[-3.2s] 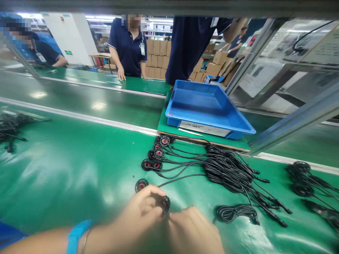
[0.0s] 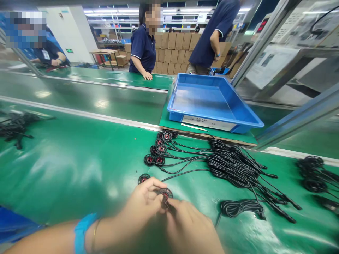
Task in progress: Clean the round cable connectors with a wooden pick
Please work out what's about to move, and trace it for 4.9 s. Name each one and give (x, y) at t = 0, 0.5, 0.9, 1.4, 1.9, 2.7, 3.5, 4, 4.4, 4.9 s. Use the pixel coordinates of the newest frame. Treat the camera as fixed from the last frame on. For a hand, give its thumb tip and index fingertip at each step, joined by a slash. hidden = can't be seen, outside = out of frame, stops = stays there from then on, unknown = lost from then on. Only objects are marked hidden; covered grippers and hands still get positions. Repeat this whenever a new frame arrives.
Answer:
left hand: (167, 196)/(166, 189) (166, 201)/(167, 195) (167, 199)/(166, 198) (167, 197)/(164, 194) (166, 199)/(163, 196) (168, 198)/(175, 192) (171, 200)/(174, 193) (168, 198)/(172, 188) (168, 202)/(174, 191) (163, 199)/(166, 190)
right hand: (174, 213)/(168, 205) (180, 215)/(178, 222) (176, 214)/(176, 226) (174, 213)/(174, 224) (173, 213)/(173, 223) (173, 213)/(173, 223) (173, 212)/(171, 215) (173, 210)/(173, 213) (173, 209)/(174, 216) (174, 210)/(173, 210)

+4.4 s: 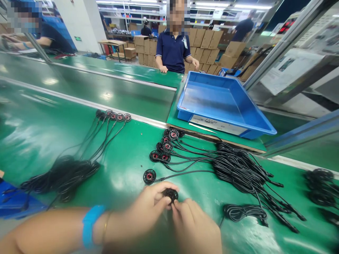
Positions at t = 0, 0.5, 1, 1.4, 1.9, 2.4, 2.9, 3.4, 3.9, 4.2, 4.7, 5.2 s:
round black and red connector with cable: (171, 195) (167, 193) (165, 196) (166, 196) (164, 196) (163, 199) (165, 208) (168, 197) (172, 199) (179, 193) (177, 188) (174, 186)
thin wooden pick: (202, 128) (202, 128) (202, 128) (202, 128) (202, 128) (202, 128) (202, 128) (202, 128) (202, 128) (202, 128) (202, 128) (203, 145)
left hand: (172, 199)/(178, 189) (169, 196)/(171, 187) (166, 197)/(173, 193) (167, 199)/(171, 200) (168, 202)/(170, 201) (168, 201)/(170, 202) (172, 220)/(174, 219) (173, 204)/(177, 192) (174, 217)/(177, 186) (183, 215)/(181, 180) (183, 193)/(183, 173) (177, 190)/(180, 175)
right hand: (177, 206)/(177, 213) (177, 207)/(176, 207) (176, 212)/(174, 211) (174, 211)/(172, 212) (175, 210)/(171, 213) (172, 213)/(173, 220) (175, 217)/(175, 226) (177, 204)/(175, 208) (178, 201)/(183, 213) (182, 195)/(184, 210) (203, 132)/(206, 127) (208, 150)/(202, 147)

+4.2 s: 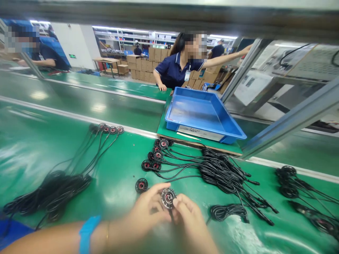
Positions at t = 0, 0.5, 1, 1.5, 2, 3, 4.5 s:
round black and red connector with cable: (168, 198) (165, 192) (163, 191) (164, 192) (165, 192) (163, 201) (165, 203)
thin wooden pick: (188, 136) (188, 136) (187, 151) (203, 185) (205, 191) (180, 203) (201, 191)
left hand: (172, 217)/(170, 185) (170, 194)/(171, 179) (165, 193)/(169, 181) (167, 194)/(170, 182) (166, 197)/(169, 182) (172, 211)/(173, 194) (170, 220)/(172, 198)
right hand: (171, 198)/(174, 214) (188, 139)/(191, 135) (191, 155)/(187, 153) (207, 176)/(200, 180) (193, 190)/(189, 192) (171, 202)/(165, 205) (192, 190)/(187, 194)

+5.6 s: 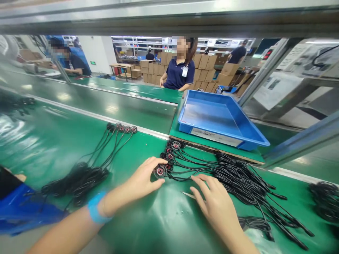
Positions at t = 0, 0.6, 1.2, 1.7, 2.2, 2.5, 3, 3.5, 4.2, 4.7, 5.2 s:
round black and red connector with cable: (160, 171) (174, 189) (176, 193) (176, 196) (178, 198) (176, 194) (175, 194) (175, 194) (177, 199) stops
thin wooden pick: (192, 196) (201, 198) stops
left hand: (163, 180)/(168, 165) (174, 197)/(177, 178) (177, 197)/(181, 185) (179, 199)/(183, 187) (178, 197)/(183, 188) (176, 187)/(180, 189) (176, 188)/(180, 187) (177, 191)/(180, 189) (178, 196)/(182, 191) (177, 205)/(182, 191) (177, 205)/(182, 192)
right hand: (191, 190)/(190, 179) (192, 214)/(185, 194) (186, 216)/(177, 200) (182, 214)/(176, 195) (189, 210)/(185, 202) (192, 209)/(186, 195) (192, 209)/(187, 203) (190, 212)/(189, 216) (188, 212)/(183, 212) (183, 214)/(179, 211) (180, 214)/(175, 203)

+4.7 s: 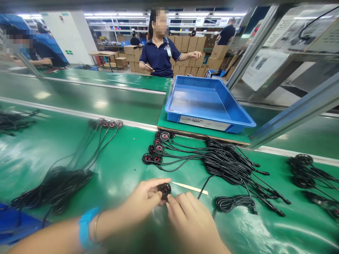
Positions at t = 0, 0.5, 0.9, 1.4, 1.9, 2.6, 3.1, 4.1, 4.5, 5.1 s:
right hand: (172, 205)/(168, 201) (170, 205)/(164, 194) (170, 205)/(163, 195) (170, 202)/(164, 187) (173, 198)/(174, 202) (170, 202)/(170, 201) (173, 200)/(173, 203) (173, 201)/(174, 203) (172, 201)/(174, 205) (173, 202)/(175, 212)

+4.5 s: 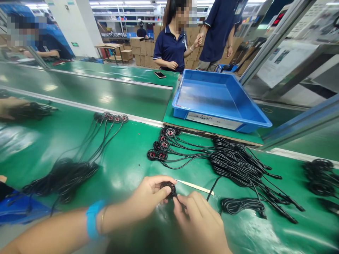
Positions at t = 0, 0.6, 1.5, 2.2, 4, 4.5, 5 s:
left hand: (172, 190)/(177, 184) (170, 197)/(178, 185) (173, 197)/(177, 178) (168, 198)/(174, 191) (173, 204)/(176, 194) (172, 205)/(174, 197) (172, 198)/(174, 195)
right hand: (178, 200)/(179, 204) (178, 201)/(180, 210) (179, 199)/(177, 199) (173, 205)/(174, 205) unknown

